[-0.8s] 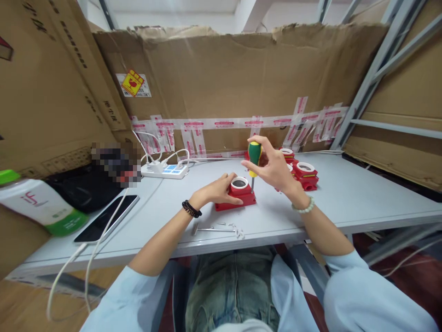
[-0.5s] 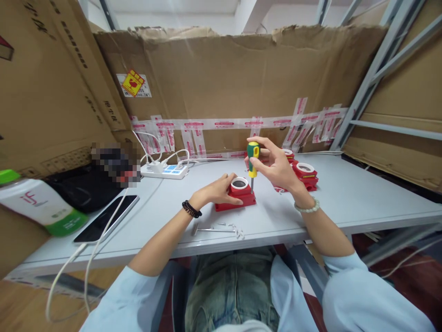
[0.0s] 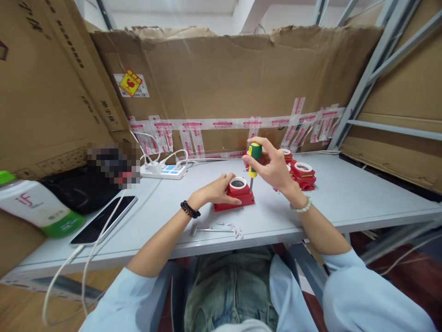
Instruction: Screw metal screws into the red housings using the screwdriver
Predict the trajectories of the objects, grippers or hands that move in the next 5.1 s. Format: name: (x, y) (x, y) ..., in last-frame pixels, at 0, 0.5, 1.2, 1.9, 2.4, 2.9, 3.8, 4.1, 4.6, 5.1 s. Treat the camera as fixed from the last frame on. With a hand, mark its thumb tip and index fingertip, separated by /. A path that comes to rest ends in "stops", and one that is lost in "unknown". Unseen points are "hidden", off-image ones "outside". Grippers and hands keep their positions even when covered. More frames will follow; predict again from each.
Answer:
green and yellow screwdriver: (253, 163) (254, 164) (252, 164) (256, 164) (256, 164) (255, 165) (254, 165) (253, 164) (254, 162) (226, 184)
left hand: (242, 204)/(236, 186) (241, 203)/(236, 186) (242, 203)/(235, 186) (242, 203)/(235, 186) (242, 203)/(236, 186) (242, 203)/(236, 186) (232, 202)/(232, 184) (229, 205)/(227, 187) (229, 205)/(227, 184) (213, 198)/(212, 198)
right hand: (246, 159)/(246, 143) (246, 158)/(248, 143) (250, 155)/(246, 142) (250, 155)/(249, 146) (252, 154)/(248, 144) (250, 155)/(248, 144) (250, 160)/(248, 148) (243, 161)/(248, 147) (246, 157)/(255, 143) (221, 203)/(217, 182)

